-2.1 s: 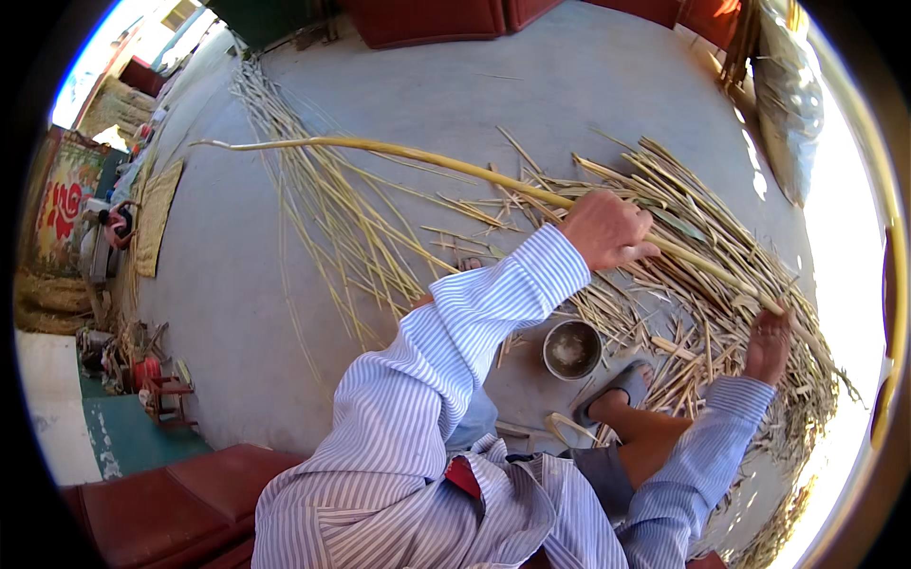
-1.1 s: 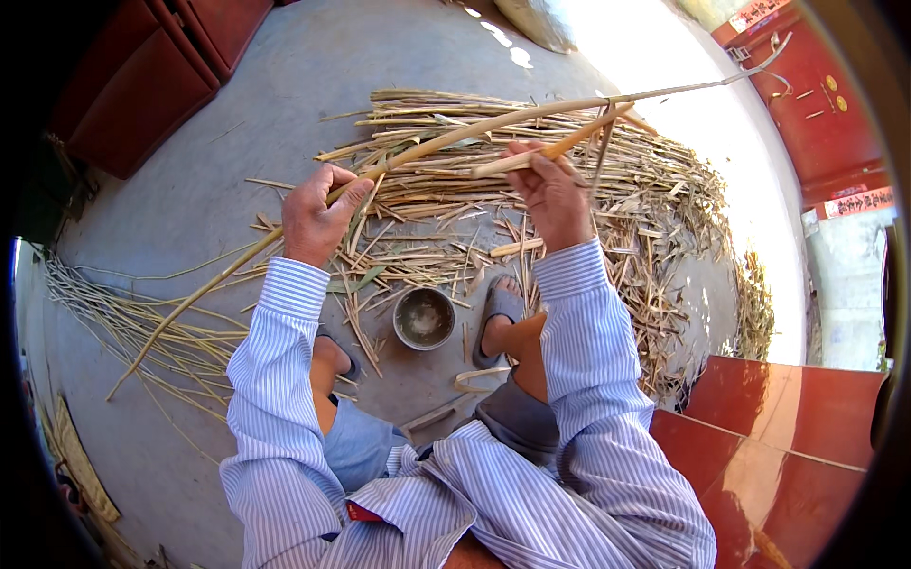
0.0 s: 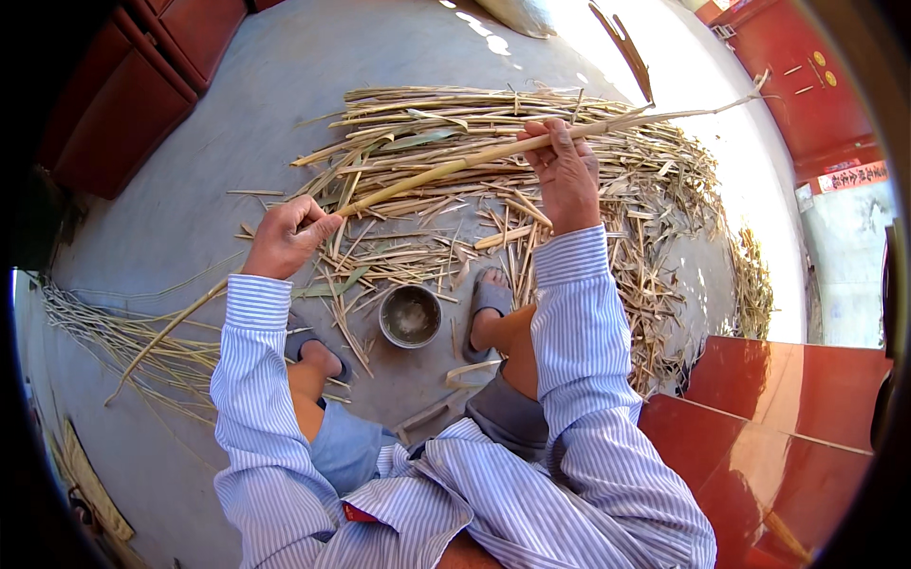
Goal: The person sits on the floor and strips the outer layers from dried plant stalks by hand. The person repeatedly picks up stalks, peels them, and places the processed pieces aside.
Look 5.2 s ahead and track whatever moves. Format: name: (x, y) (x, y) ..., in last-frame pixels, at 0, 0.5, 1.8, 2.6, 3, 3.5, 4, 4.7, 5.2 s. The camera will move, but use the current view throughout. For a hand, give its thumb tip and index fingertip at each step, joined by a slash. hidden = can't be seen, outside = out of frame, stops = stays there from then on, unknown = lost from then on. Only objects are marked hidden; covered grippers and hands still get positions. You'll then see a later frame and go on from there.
long yellow reed stalk: (406, 185) (406, 198) (390, 183) (391, 180) (376, 200) (375, 169) (404, 168) (405, 177) (397, 195)
long tan husk strip: hidden hidden (552, 133) (551, 130) (511, 155) (509, 155) hidden hidden hidden
left hand: (338, 224)/(320, 226) (334, 240)/(325, 234) (372, 204)/(353, 203) (367, 198)/(343, 216) (348, 209)/(331, 237) (355, 192)/(338, 195) (336, 212)/(314, 218) (358, 195)/(335, 204) (355, 219)/(336, 218)
right hand: (562, 123)/(546, 124) (567, 130)/(553, 134) (505, 137)/(493, 124) (506, 130)/(495, 126) (485, 155)/(476, 142) (459, 169)/(454, 168) (588, 143)/(566, 132) (588, 136)/(574, 133) (536, 141)/(517, 144)

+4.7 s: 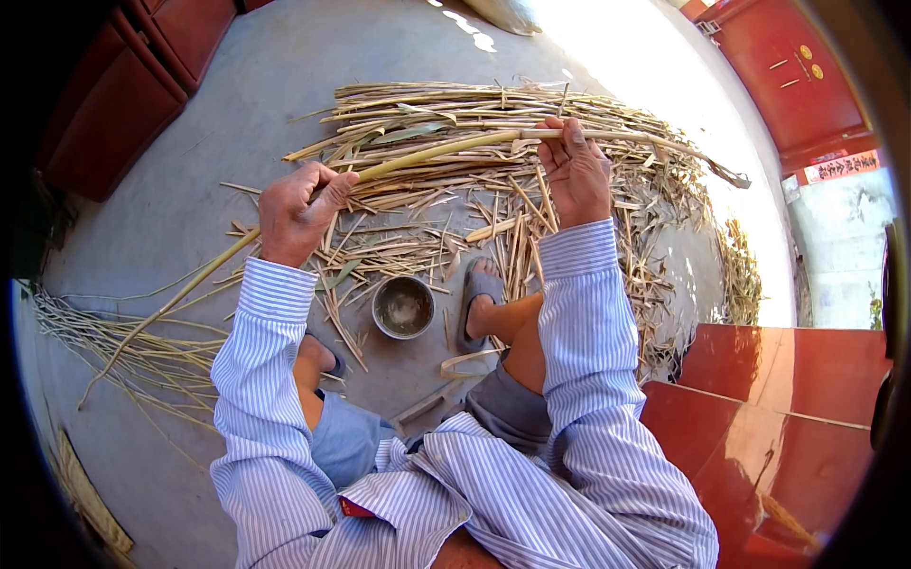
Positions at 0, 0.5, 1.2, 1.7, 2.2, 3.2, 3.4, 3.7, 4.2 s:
long yellow reed stalk: (401, 161) (394, 179) (373, 176) (398, 170) (372, 183) (407, 157) (440, 173) (408, 186) (382, 175)
left hand: (357, 177)/(333, 188) (353, 202)/(334, 202) (326, 200)/(305, 208) (354, 201)/(334, 201) (298, 213)/(279, 224) (325, 193)/(309, 196) (316, 205)/(298, 212) (291, 208)/(268, 217) (302, 195)/(275, 210)
right hand: (577, 121)/(563, 119) (527, 127)/(509, 131) (530, 124)/(518, 117) (481, 127)/(479, 137) (600, 136)/(590, 139) (534, 119)/(522, 127) (588, 145)/(578, 151) (632, 183)/(625, 178) (544, 145)/(528, 141)

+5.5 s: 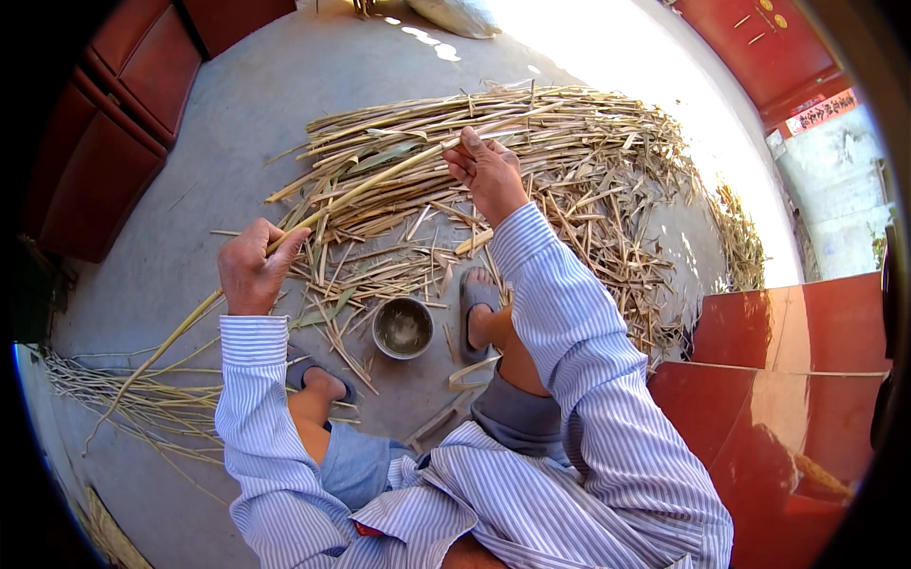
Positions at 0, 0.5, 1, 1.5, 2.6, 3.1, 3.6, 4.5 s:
long yellow reed stalk: (335, 206) (328, 188) (326, 213) (327, 247) (158, 254) (189, 291) (201, 403) hidden
left hand: (303, 233)/(276, 245) (283, 223)/(260, 241) (282, 255)/(258, 274) (283, 284)/(261, 297) (277, 223)/(252, 229) (254, 266)/(254, 273) (302, 286)/(297, 290) (328, 331)/(311, 309)
right hand: (469, 131)/(462, 142) (465, 135)/(459, 139) (532, 120)/(509, 122) (517, 134)/(506, 140) (532, 176)/(529, 183) (404, 268)/(401, 275) (299, 331)/(295, 334) (396, 218)/(397, 220)

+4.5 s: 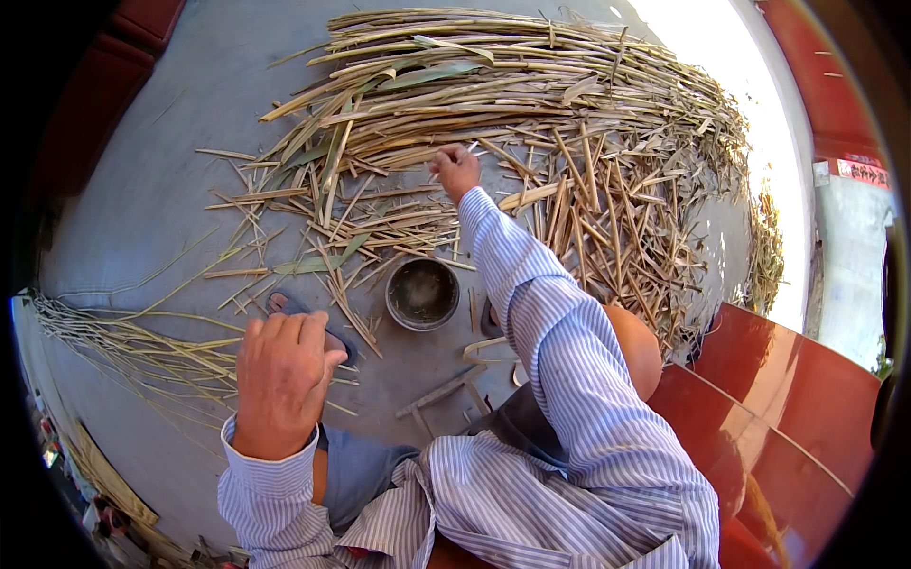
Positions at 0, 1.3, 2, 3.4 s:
dry reed stalk with tan husk: (477, 147) (515, 213) (525, 209) (651, 225)
left hand: (344, 358)/(320, 321) (378, 259)/(339, 247) (364, 289)/(304, 282) (455, 342)/(339, 351)
right hand: (437, 152)/(438, 153) (444, 199)/(421, 206) (595, 182)/(582, 171) (689, 187)/(670, 170)

